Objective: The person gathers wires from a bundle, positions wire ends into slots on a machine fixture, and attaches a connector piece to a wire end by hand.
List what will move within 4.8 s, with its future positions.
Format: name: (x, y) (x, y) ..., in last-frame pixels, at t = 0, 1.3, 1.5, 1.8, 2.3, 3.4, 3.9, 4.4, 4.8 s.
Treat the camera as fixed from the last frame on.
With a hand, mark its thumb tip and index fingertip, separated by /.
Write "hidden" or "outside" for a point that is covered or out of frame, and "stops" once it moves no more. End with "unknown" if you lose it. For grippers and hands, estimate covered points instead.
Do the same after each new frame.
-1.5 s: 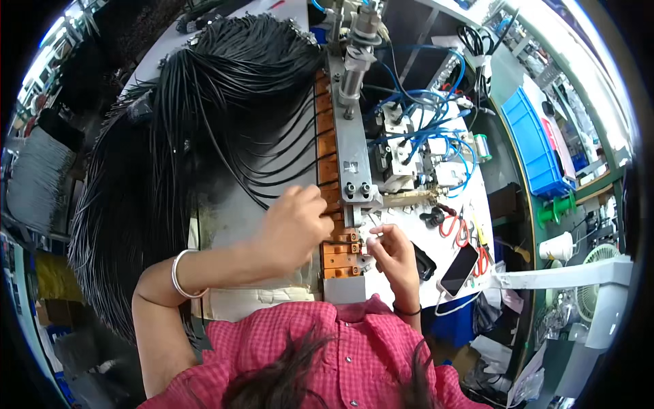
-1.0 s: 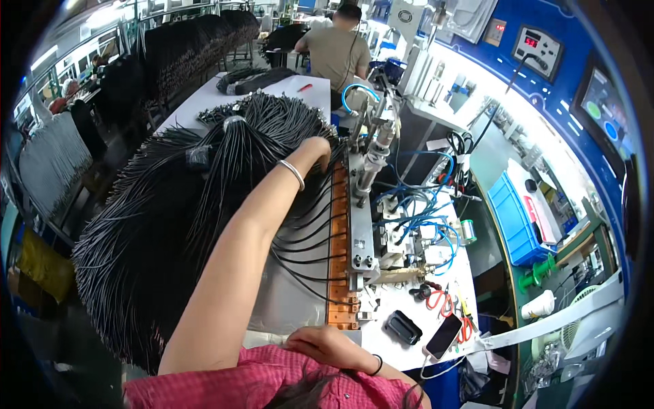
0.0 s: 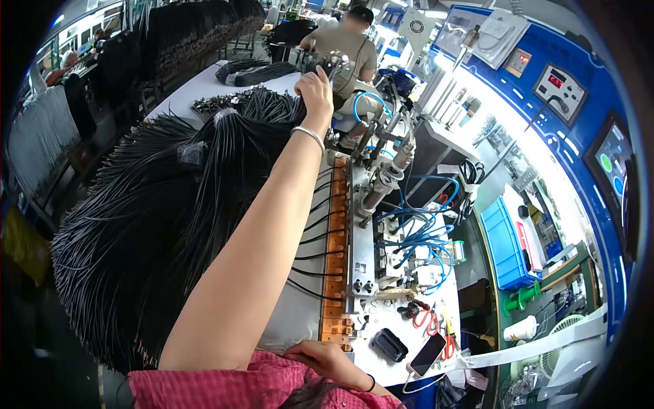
bunch of black wires: (207, 199) (204, 247) (210, 247) (246, 263) (273, 254) (287, 268) (285, 267) (285, 268) (280, 271)
bunch of black wires with metal connectors: (305, 102) (293, 134) stops
left hand: (322, 94)/(316, 76) (219, 181)/(218, 177) (214, 180)/(218, 178) (234, 193)/(225, 203) (290, 289)/(287, 287) (313, 325)/(325, 319) (320, 328)/(328, 323) (319, 327)/(326, 324) (314, 330)/(326, 326)
right hand: (293, 360)/(288, 352) (224, 197)/(224, 201) (225, 196)/(225, 197) (241, 226)/(239, 220) (350, 349)/(345, 340) (354, 326)/(352, 323) (353, 322)/(353, 325) (354, 324)/(354, 323) (356, 326)/(355, 326)

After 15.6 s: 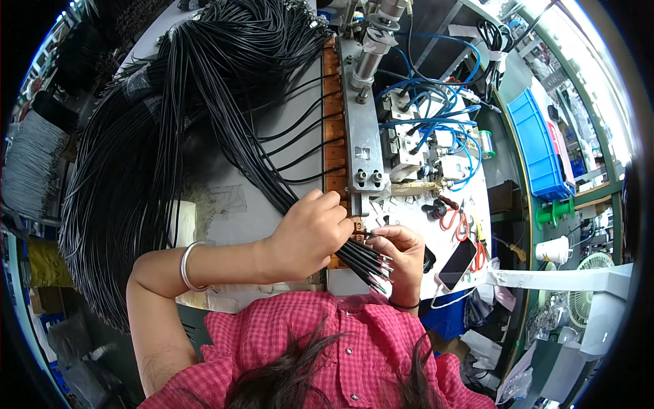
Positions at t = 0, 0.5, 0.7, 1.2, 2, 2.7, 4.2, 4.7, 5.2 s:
left hand: (328, 241)/(334, 238) (327, 240)/(332, 237) (325, 243)/(332, 238) (332, 243)/(337, 239) (332, 239)/(339, 234) (331, 241)/(344, 228) (318, 239)/(329, 234) (324, 235)/(335, 230) (333, 238)/(336, 234)

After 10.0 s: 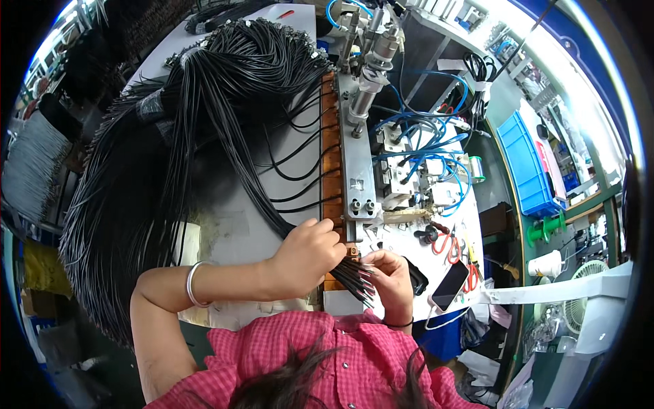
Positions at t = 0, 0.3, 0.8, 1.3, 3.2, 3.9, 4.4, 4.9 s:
left hand: (321, 264)/(330, 257) (321, 268)/(329, 260) (322, 264)/(330, 259) (319, 267)/(326, 263) (328, 261)/(329, 254) (323, 265)/(329, 260) (298, 256)/(306, 254) (317, 268)/(324, 264)
right hand: (365, 262)/(363, 260) (365, 257)/(366, 258) (364, 248)/(362, 256) (366, 251)/(365, 259) (367, 256)/(363, 249) (364, 252)/(363, 258) (385, 280)/(385, 266) (408, 247)/(401, 250)

